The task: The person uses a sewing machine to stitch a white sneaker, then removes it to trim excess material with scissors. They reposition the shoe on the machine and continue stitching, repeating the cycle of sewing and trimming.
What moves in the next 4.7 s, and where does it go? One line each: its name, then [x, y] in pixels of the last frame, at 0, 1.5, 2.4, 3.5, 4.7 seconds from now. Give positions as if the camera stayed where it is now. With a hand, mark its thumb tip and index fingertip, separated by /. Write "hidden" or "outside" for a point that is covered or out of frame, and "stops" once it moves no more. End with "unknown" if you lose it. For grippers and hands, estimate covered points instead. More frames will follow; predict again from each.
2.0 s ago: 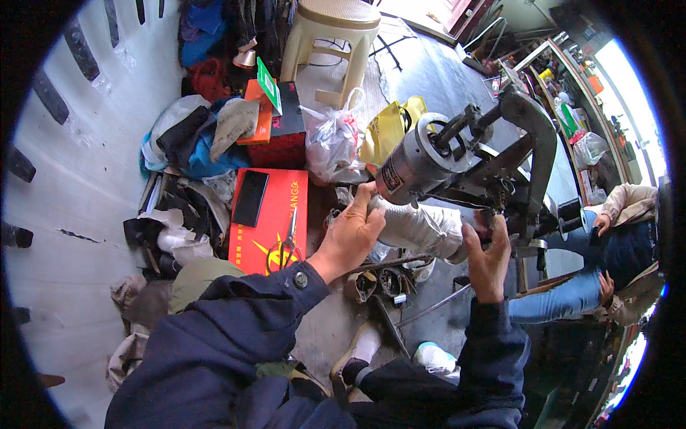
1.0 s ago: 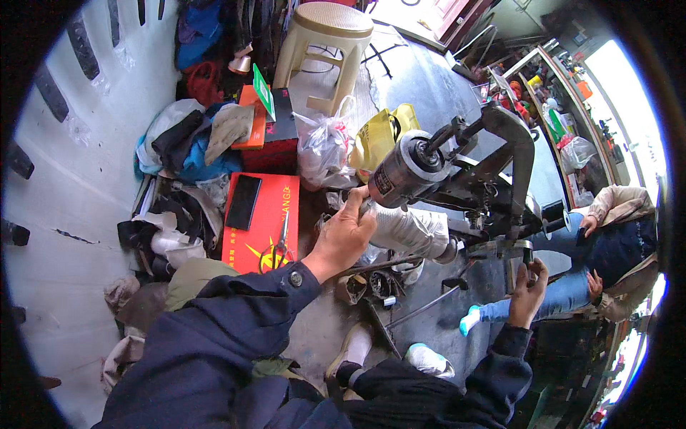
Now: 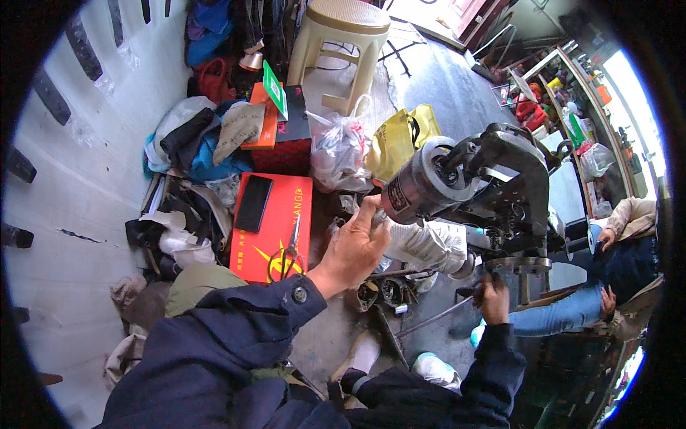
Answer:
left hand: [386, 227]/[387, 203] [395, 226]/[383, 206] [398, 226]/[385, 201] [235, 169]/[281, 175] [377, 365]/[379, 357]
right hand: [487, 274]/[482, 281] [543, 275]/[537, 279] [441, 288]/[439, 283] [405, 302]/[407, 292] [394, 303]/[398, 306]

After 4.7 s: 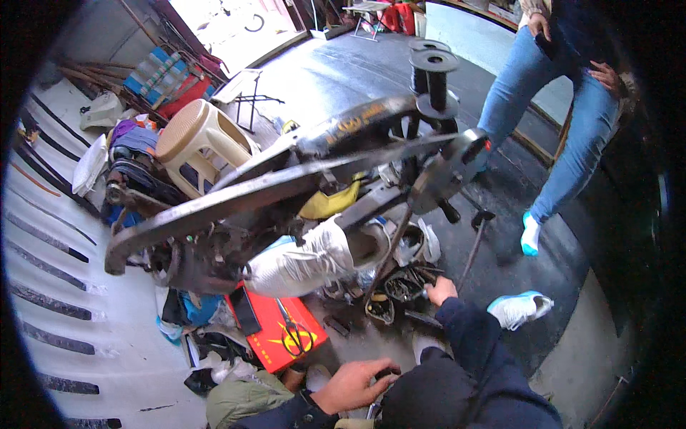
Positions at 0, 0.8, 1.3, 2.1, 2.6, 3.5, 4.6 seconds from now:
white thread spool: hidden hidden hidden [525, 292] [493, 40] [490, 64] [527, 86]
thin white thread strand: hidden hidden hidden [447, 317] [372, 310] [408, 278] [413, 281]
left hand: [394, 381]/[396, 370] [395, 381]/[398, 371] [398, 379]/[401, 369] [382, 347]/[392, 344] [305, 399]/[307, 399] [339, 386]/[342, 382] [333, 376]/[336, 372]
right hand: [428, 286]/[436, 284] [428, 290]/[435, 282] [423, 301]/[434, 290] [524, 309]/[532, 267] [504, 25]/outside [460, 63]/[477, 48] [512, 40]/[506, 19]

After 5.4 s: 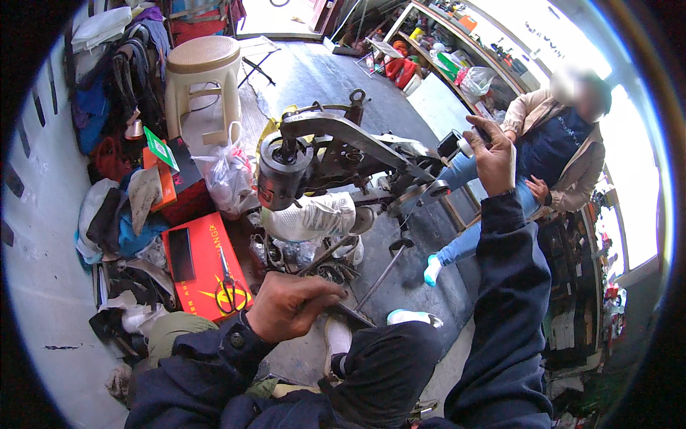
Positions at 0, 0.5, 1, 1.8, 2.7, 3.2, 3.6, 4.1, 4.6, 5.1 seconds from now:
white thread spool: [466, 145] [454, 154] stops
thin white thread strand: [401, 225] [397, 228] [310, 273] [235, 224] [343, 308] [341, 287] [342, 288] [338, 287] [379, 240] [356, 246]
left hand: [331, 299]/[339, 292] [330, 299]/[337, 292] [331, 301]/[337, 294] [171, 209]/[185, 210] [334, 320]/[348, 315] [326, 290]/[331, 282] [331, 293]/[340, 288] [322, 283]/[320, 283] [366, 209]/[366, 207] [320, 248]/[321, 249]
right hand: [467, 131]/[469, 118] [465, 137]/[469, 125] [324, 311]/[318, 279] [414, 257]/[412, 259] [358, 319]/[339, 291] [354, 296]/[346, 294] [352, 290]/[338, 290] [354, 291]/[347, 291] [397, 252]/[391, 252] [389, 255]/[384, 255]

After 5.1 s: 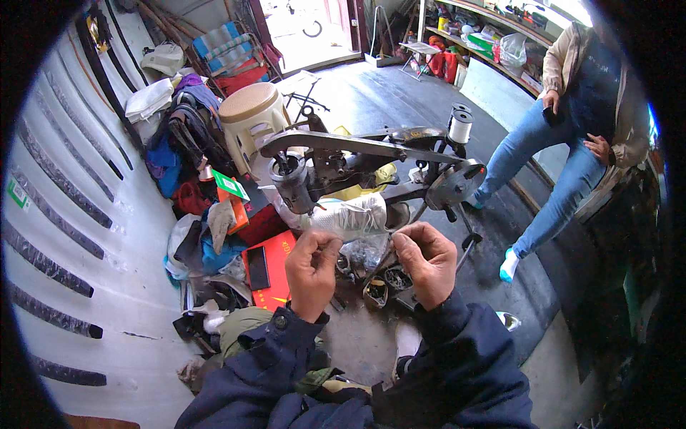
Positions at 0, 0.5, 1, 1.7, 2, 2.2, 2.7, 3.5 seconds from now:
thin white thread strand: [367, 235] [341, 230] [341, 233] [343, 238] [339, 244] [338, 247] [338, 250] [357, 224]
left hand: [336, 240]/[338, 241] [334, 237]/[332, 233] [333, 238]/[332, 232] [335, 243]/[333, 236] [328, 248]/[326, 243] [326, 250]/[325, 245] [331, 253]/[323, 244] [347, 232]/[344, 226]
right hand: [396, 239]/[395, 240] [350, 234]/[350, 226] [351, 240]/[351, 236] [351, 242]/[351, 245] [350, 247]/[348, 249] [348, 248]/[346, 251] [347, 251]/[342, 253] [366, 222]/[362, 230]

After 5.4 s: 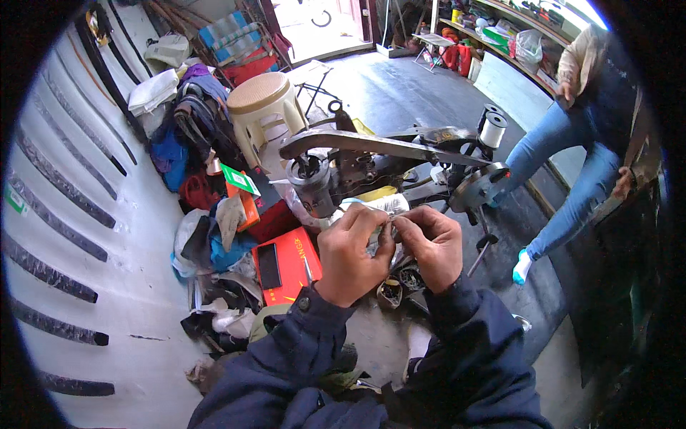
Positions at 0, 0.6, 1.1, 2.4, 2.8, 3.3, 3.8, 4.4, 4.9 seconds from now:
thin white thread strand: [391, 218] [395, 218] [388, 219] [393, 215] [383, 214] [380, 230] [405, 243] [359, 274] [379, 232]
left hand: [385, 230]/[384, 221] [382, 230]/[388, 224] [382, 223]/[383, 221] [383, 218]/[382, 213] [366, 230]/[357, 191] [369, 234]/[364, 240] [370, 252]/[372, 257] [285, 256]/[309, 262] [307, 238]/[319, 244]
right hand: [400, 223]/[396, 224] [396, 224]/[395, 224] [396, 225]/[393, 221] [402, 220]/[398, 219] [401, 224]/[397, 223] [400, 230]/[397, 226] [440, 234]/[439, 238] [415, 287]/[414, 269] [456, 239]/[461, 231]

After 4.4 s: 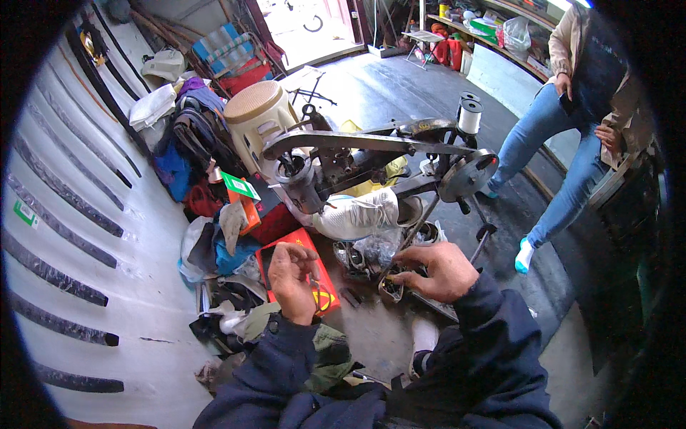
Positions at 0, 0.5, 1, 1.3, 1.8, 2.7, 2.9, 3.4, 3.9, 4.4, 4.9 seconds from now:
thin white thread strand: [348, 265] [366, 224] [371, 216] [356, 217] [354, 213] [358, 217] [359, 212] [353, 205] [355, 207] [356, 206] [362, 215]
left hand: [278, 250]/[301, 256] [299, 234]/[310, 239] [308, 235]/[318, 242] [323, 238]/[329, 243] [331, 245]/[338, 246] [307, 235]/[314, 239] [315, 235]/[320, 240] [310, 238]/[315, 242] [313, 241]/[318, 244] [322, 245]/[326, 248] [323, 245]/[327, 250]
right hand: [405, 275]/[403, 258] [441, 226]/[446, 217] [455, 193]/[450, 191] [393, 190]/[396, 186] [386, 182]/[385, 184] [426, 202]/[425, 194] [410, 196]/[416, 181] [407, 167]/[404, 170] [404, 171]/[405, 173] [401, 167]/[401, 173] [406, 188]/[408, 183]

